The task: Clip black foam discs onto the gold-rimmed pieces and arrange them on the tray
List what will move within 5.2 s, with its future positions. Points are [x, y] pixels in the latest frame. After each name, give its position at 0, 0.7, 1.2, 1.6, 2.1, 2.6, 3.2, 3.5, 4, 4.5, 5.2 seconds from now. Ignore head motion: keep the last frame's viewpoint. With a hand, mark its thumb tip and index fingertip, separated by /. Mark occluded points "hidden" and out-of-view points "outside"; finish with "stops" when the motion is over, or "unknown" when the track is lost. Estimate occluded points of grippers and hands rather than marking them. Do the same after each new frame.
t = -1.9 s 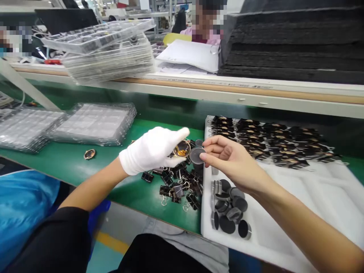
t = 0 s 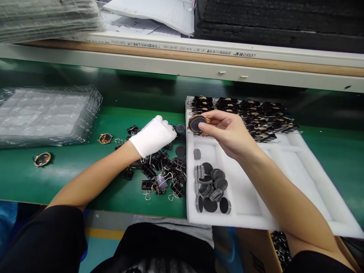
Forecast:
gold-rimmed round piece: [197, 124] [189, 138] [193, 146] [204, 124] [203, 127] [216, 112] [194, 134] [196, 134] [201, 133] [203, 144] [201, 135]
black foam disc: [197, 125] [190, 140] [195, 148] [204, 125] [203, 127] [217, 113] [195, 135] [197, 137] [202, 134] [203, 146] [201, 136]
black binder clip: [173, 130] [189, 125] [189, 132] [190, 125] [191, 127] [210, 123] [193, 145] [192, 145] hidden hidden [193, 142]
black binder clip: hidden hidden hidden hidden hidden hidden [188, 126] [189, 126] [187, 128] [194, 142] [196, 133]
left hand: [164, 132]/[165, 138] [180, 126]/[168, 128] [185, 139]/[163, 139] [184, 130]/[161, 139] [185, 132]/[165, 140] [169, 144]/[159, 139] [183, 123]/[169, 132] [185, 128]/[170, 133] [180, 124]/[157, 132] [187, 141]/[167, 143] [193, 133]/[178, 149]
right hand: [196, 126]/[198, 119] [188, 143]/[186, 135] [195, 149]/[192, 142] [202, 127]/[200, 118] [200, 130]/[198, 120] [212, 106]/[210, 112] [187, 141]/[188, 139] [186, 144]/[187, 137] [186, 144]/[196, 139] [192, 156]/[203, 148] [195, 130]/[193, 130]

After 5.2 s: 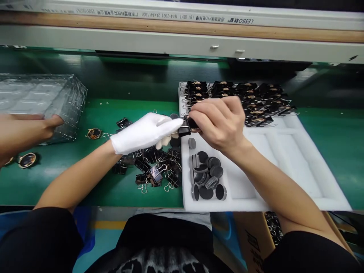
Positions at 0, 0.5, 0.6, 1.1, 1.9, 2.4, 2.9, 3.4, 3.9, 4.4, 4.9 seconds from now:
gold-rimmed round piece: [192, 122] [190, 117] [190, 118] [195, 126] [296, 111] [296, 112] hidden hidden hidden hidden hidden
black foam disc: [193, 124] [191, 120] [191, 122] [195, 129] [295, 114] [295, 114] hidden hidden hidden hidden hidden
black binder clip: [184, 131] [202, 119] [202, 119] [207, 126] [303, 112] [303, 112] hidden hidden hidden hidden hidden
black binder clip: [187, 121] [180, 118] [180, 120] [184, 129] [287, 113] [286, 114] hidden hidden hidden hidden hidden
gold-rimmed round piece: [94, 134] [94, 134] [94, 134] [94, 134] [94, 134] [94, 134] [93, 136] [92, 137] [90, 124] [175, 108] [181, 113]
black foam disc: [192, 143] [192, 143] [192, 143] [192, 143] [192, 143] [192, 143] [192, 143] [190, 141] [176, 139] [179, 112] [183, 113]
left hand: [184, 121]/[169, 140] [182, 125]/[173, 127] [182, 129]/[175, 128] [184, 137]/[183, 126] [173, 128]/[172, 125] [170, 129]/[172, 125] [113, 100]/[120, 94] [95, 145]/[90, 128] [101, 129]/[89, 109] [170, 113]/[180, 66] [176, 127]/[190, 82]
right hand: [186, 117]/[184, 118] [184, 129]/[185, 123] [183, 130]/[184, 124] [195, 131]/[195, 130] [291, 113]/[289, 111] [288, 114]/[286, 112] [219, 146]/[210, 137] [193, 147]/[187, 142] [174, 150]/[171, 133] [179, 122]/[181, 107] [175, 131]/[191, 111]

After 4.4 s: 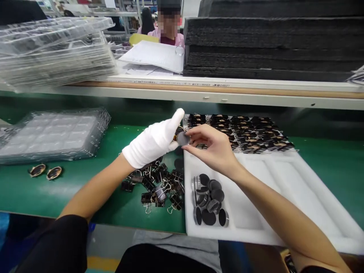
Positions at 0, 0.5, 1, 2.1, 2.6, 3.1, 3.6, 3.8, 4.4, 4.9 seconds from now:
gold-rimmed round piece: [180, 136] [184, 140] [181, 141] [184, 142] [175, 157] [186, 157] [189, 164] [192, 161] [186, 156] [198, 130]
black foam disc: [183, 139] [186, 140] [182, 140] [185, 142] [175, 159] [186, 159] [187, 166] [188, 164] [186, 159] [197, 133]
black binder clip: hidden hidden hidden [163, 146] [175, 140] [181, 144] [178, 148] [176, 146] [179, 145] [173, 132]
left hand: [176, 139]/[183, 110] [181, 150]/[190, 120] [186, 143]/[176, 149] [165, 150]/[154, 154] [173, 136]/[157, 143] [174, 155]/[154, 154] [174, 157]/[156, 156] [170, 155]/[157, 156] [177, 155]/[159, 154] [169, 138]/[153, 144]
right hand: [182, 147]/[184, 135] [179, 153]/[192, 138] [178, 154]/[184, 135] [184, 142]/[186, 139] [176, 161]/[175, 155] [183, 163]/[181, 158] [188, 167]/[184, 160] [191, 165]/[186, 159] [187, 161]/[183, 156] [201, 134]/[197, 131]

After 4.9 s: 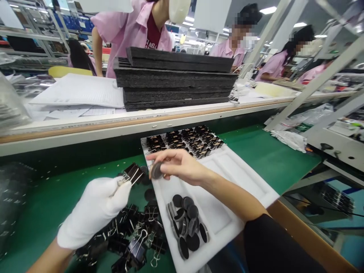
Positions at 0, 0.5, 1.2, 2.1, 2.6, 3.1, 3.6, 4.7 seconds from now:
gold-rimmed round piece: [156, 170] [163, 174] [167, 169] [160, 164] [155, 172] [152, 187] [155, 196] [163, 177]
black foam disc: [157, 171] [164, 174] [167, 170] [161, 164] [157, 172] [153, 188] [157, 198] [164, 179]
black binder clip: [134, 173] [152, 185] [161, 179] [162, 175] [161, 182] hidden hidden [172, 174]
black binder clip: hidden hidden hidden hidden [136, 174] [144, 176] [143, 187] [153, 185]
left hand: [130, 183]/[112, 198] [143, 191]/[123, 209] [141, 184]/[137, 204] [135, 183]/[127, 186] [136, 184]/[130, 189] [139, 180]/[133, 187] [138, 194]/[119, 204] [147, 194]/[122, 209]
right hand: [160, 173]/[156, 168] [161, 175]/[159, 170] [162, 168]/[162, 166] [154, 166]/[155, 167] [150, 175]/[150, 176] [146, 197]/[145, 193] [153, 209]/[148, 205] [161, 189]/[157, 184]

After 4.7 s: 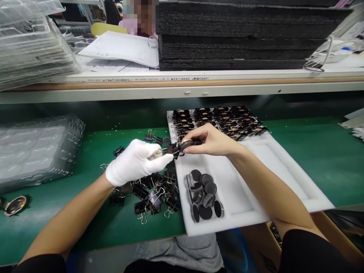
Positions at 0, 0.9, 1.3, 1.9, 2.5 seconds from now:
gold-rimmed round piece: [187, 144] [184, 152] [180, 139] [180, 141] [196, 140]
black foam disc: [188, 146] [185, 155] [183, 151] [180, 144] [196, 142]
black binder clip: [197, 143] [194, 151] [177, 149] [188, 145] [205, 137]
black binder clip: [176, 149] [173, 159] [173, 141] [171, 144] [191, 146]
left hand: [169, 156]/[146, 162] [176, 166]/[153, 169] [171, 146]/[166, 164] [171, 147]/[163, 157] [172, 153]/[171, 144]
right hand: [184, 154]/[180, 150] [182, 162]/[179, 158] [181, 142]/[177, 143] [181, 147]/[175, 135] [202, 144]/[198, 143]

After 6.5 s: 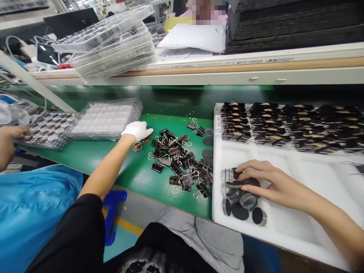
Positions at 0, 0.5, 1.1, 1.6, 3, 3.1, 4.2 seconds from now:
gold-rimmed round piece: hidden hidden [146, 133] hidden [225, 143] [227, 144] [226, 148]
black foam disc: [250, 182] [252, 183] [263, 172] [238, 146] [234, 150] [231, 149] [227, 151]
left hand: [152, 130]/[146, 129] [147, 124]/[147, 124] [143, 138]/[149, 132] [165, 118]/[169, 116] [234, 137]/[229, 148] [234, 137]/[230, 149] [226, 153]/[233, 145]
right hand: [241, 186]/[238, 184] [243, 182]/[244, 185] [260, 160]/[258, 168] [236, 139]/[234, 137] [237, 149]/[236, 142] [235, 149]/[234, 143] [226, 153]/[227, 147]

